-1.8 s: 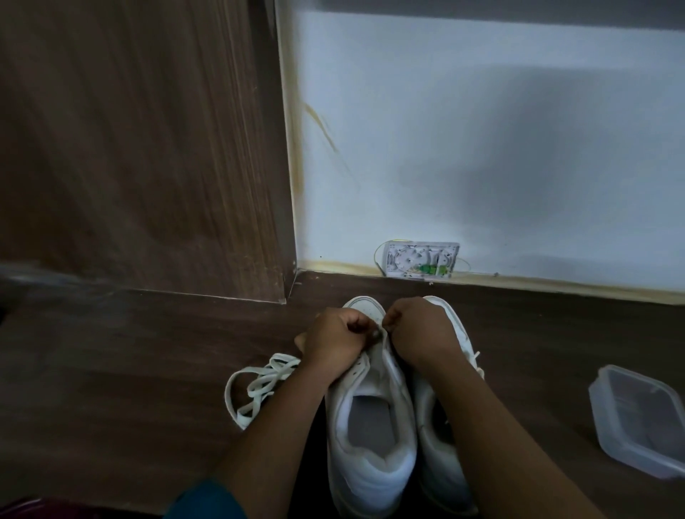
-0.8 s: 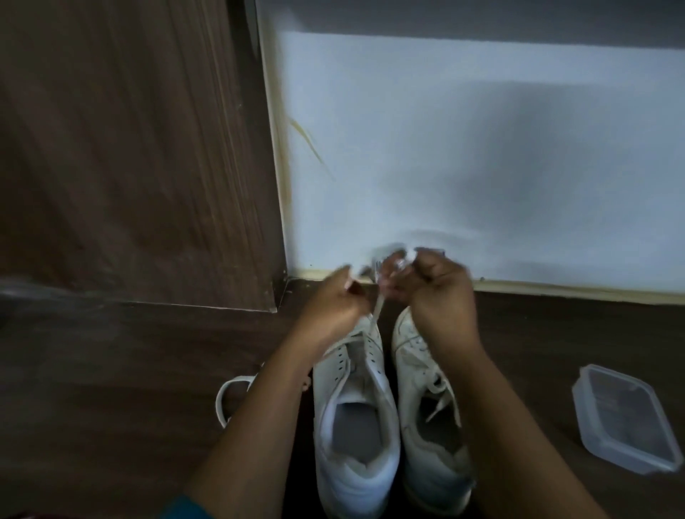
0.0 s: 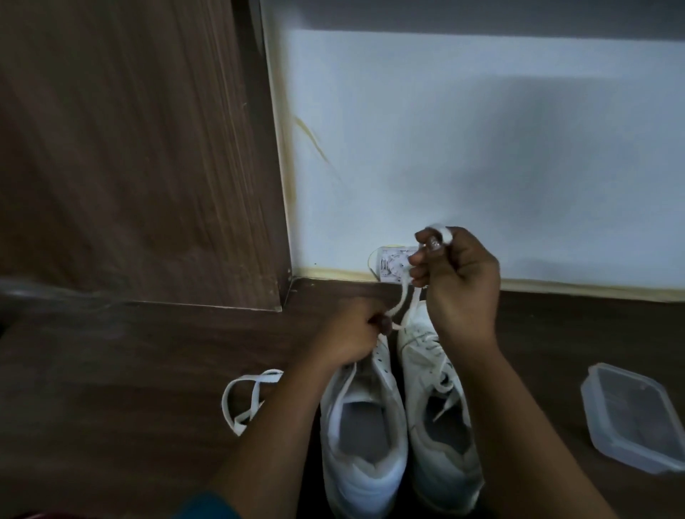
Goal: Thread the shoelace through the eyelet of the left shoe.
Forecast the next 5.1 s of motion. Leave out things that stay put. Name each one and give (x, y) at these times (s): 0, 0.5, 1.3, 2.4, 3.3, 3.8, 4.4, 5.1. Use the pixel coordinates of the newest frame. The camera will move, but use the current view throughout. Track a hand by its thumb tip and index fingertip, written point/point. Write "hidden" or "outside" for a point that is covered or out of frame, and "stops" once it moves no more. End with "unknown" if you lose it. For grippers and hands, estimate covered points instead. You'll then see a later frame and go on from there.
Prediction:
white shoelace: (405, 291) (354, 330) (308, 392) (302, 372) (364, 324) (472, 351) (357, 326) (350, 319)
left hand: (383, 317)/(391, 331) (350, 329)/(349, 327) (336, 346)/(346, 320) (342, 318)/(349, 332) (359, 315)/(362, 322) (346, 335)/(350, 351) (362, 349)/(349, 337) (331, 337)/(330, 345)
right hand: (433, 238)/(419, 239) (373, 331)/(357, 324) (353, 337)/(333, 333) (345, 312)/(330, 302) (362, 326)/(330, 294) (337, 329)/(335, 317) (380, 321)/(365, 327) (355, 331)/(358, 333)

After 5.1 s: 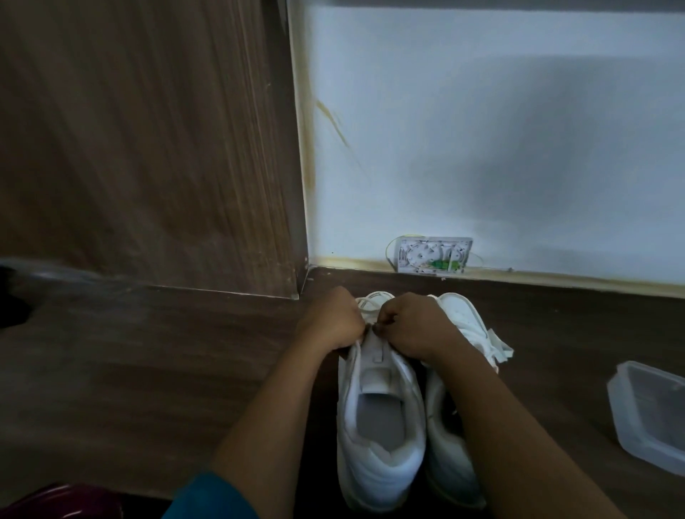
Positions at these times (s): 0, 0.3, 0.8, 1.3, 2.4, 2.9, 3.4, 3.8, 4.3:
white shoelace: (369, 308) (365, 309) (365, 309) (369, 306) (379, 284) (381, 268) (377, 282) (376, 302) (377, 293)
left hand: (349, 325)/(349, 333) (353, 335)/(359, 333) (348, 324)/(360, 334) (350, 320)/(364, 323) (369, 304)/(383, 306) (366, 280)/(378, 281) (372, 300)/(381, 313) (368, 290)/(365, 304) (357, 290)/(354, 303)
right hand: (374, 320)/(377, 323) (375, 318)/(377, 321) (366, 326)/(367, 325) (374, 320)/(374, 315) (394, 253)/(391, 260) (388, 263)/(385, 261) (384, 273)/(380, 278) (401, 314)/(396, 311) (405, 278)/(407, 301)

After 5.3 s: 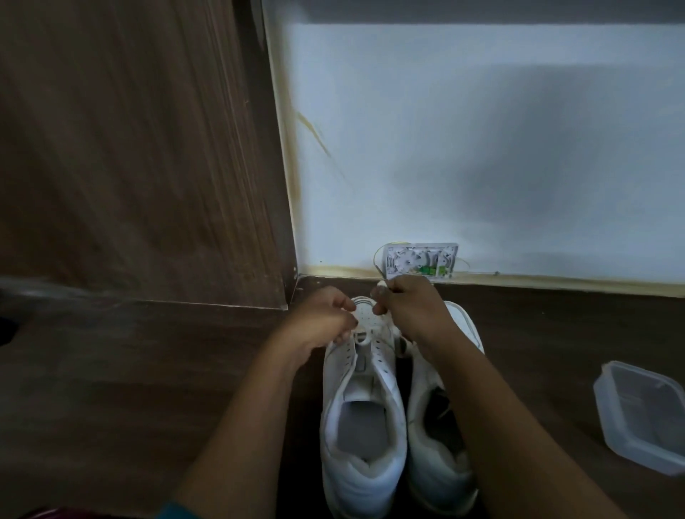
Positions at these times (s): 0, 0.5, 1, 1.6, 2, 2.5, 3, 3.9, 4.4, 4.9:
white shoelace: (369, 326) (427, 225) hidden hidden hidden hidden hidden hidden (409, 208) (384, 263)
left hand: (349, 324)/(358, 311) (369, 95)/(411, 89) unknown
right hand: (378, 287)/(372, 304) (448, 109)/(427, 123) unknown

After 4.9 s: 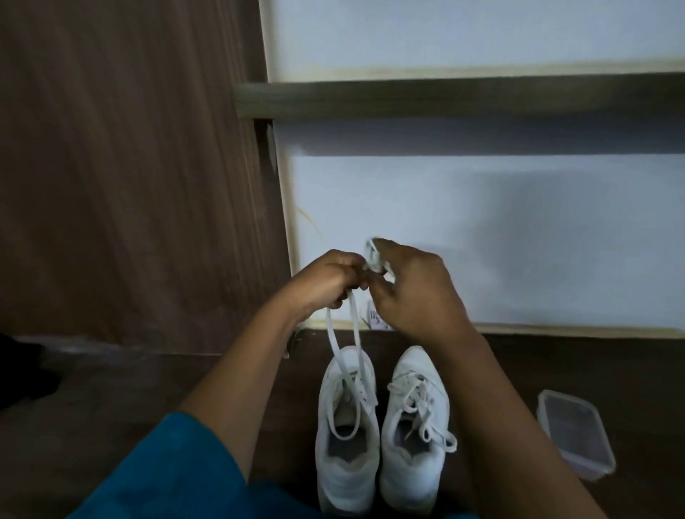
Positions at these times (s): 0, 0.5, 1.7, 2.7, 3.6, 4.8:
white shoelace: (353, 316) (343, 325) (364, 338) (368, 334) (352, 355) (351, 332)
left hand: (364, 278)/(367, 288) (352, 283)/(347, 295) (360, 317)/(358, 334) (357, 339)/(360, 354) (356, 339)/(360, 350) (345, 326)/(349, 335)
right hand: (375, 269)/(370, 264) (402, 277)/(408, 300) (396, 322)/(391, 306) (391, 325)/(392, 339) (360, 359)/(360, 359) (360, 361)/(358, 351)

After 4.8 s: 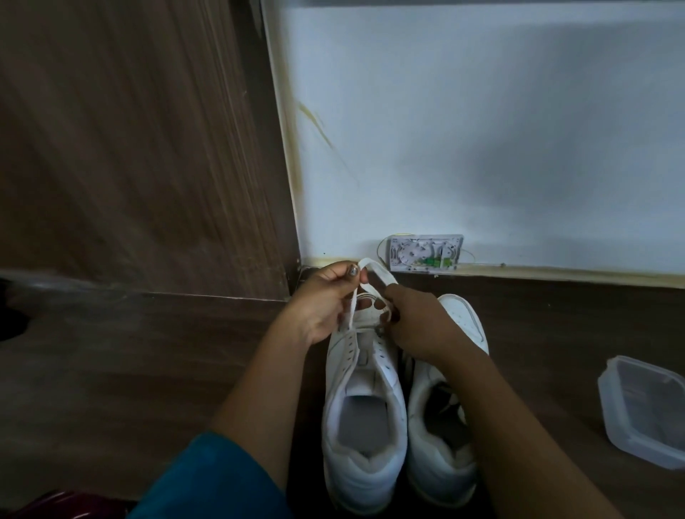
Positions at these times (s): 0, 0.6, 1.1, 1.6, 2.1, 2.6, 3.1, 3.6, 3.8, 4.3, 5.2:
white shoelace: (369, 278) (381, 279) (384, 278) (378, 286) (369, 323) (360, 315) (356, 318) (353, 325) (352, 323) (364, 314) (370, 320)
left hand: (361, 271)/(368, 283) (379, 269)/(383, 282) (381, 265)/(387, 279) (378, 263)/(394, 275) (346, 332)/(359, 325) (342, 329)/(349, 324) (334, 336)/(343, 329) (344, 333)/(353, 327) (336, 329)/(356, 325) (341, 316)/(348, 325) (373, 309)/(386, 275)
right hand: (380, 314)/(377, 302) (366, 303)/(361, 294) (364, 304)/(355, 299) (378, 300)/(376, 301) (391, 319)/(386, 310) (388, 320)/(383, 316) (390, 327)/(367, 326) (367, 327)/(363, 333) (368, 327)/(371, 342) (379, 322)/(387, 330) (385, 305)/(372, 300)

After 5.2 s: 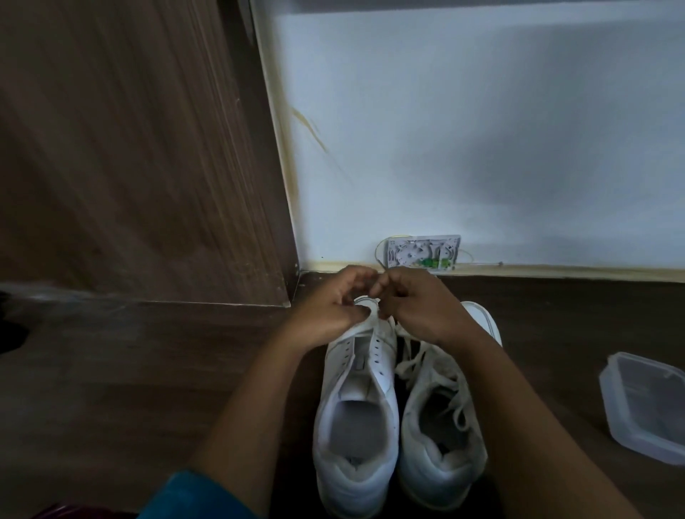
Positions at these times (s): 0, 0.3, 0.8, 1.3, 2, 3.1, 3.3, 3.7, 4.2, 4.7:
white shoelace: (369, 323) (394, 323) (396, 319) (396, 318) (381, 317) (342, 335) (305, 369) stops
left hand: (372, 312)/(384, 278) (380, 303)/(386, 311) (379, 254)/(392, 274) (398, 244)/(406, 279) (345, 267)/(354, 281) (340, 329)/(344, 333) (343, 343)/(341, 344) (339, 326)/(346, 324) (346, 343)/(352, 339) (344, 342)/(350, 336)
right hand: (384, 308)/(370, 304) (389, 290)/(378, 293) (387, 291)/(388, 283) (386, 286)/(385, 279) (414, 266)/(422, 260) (366, 323)/(364, 321) (362, 334)/(360, 339) (364, 332)/(354, 332) (365, 334)/(356, 333) (362, 337)/(354, 334)

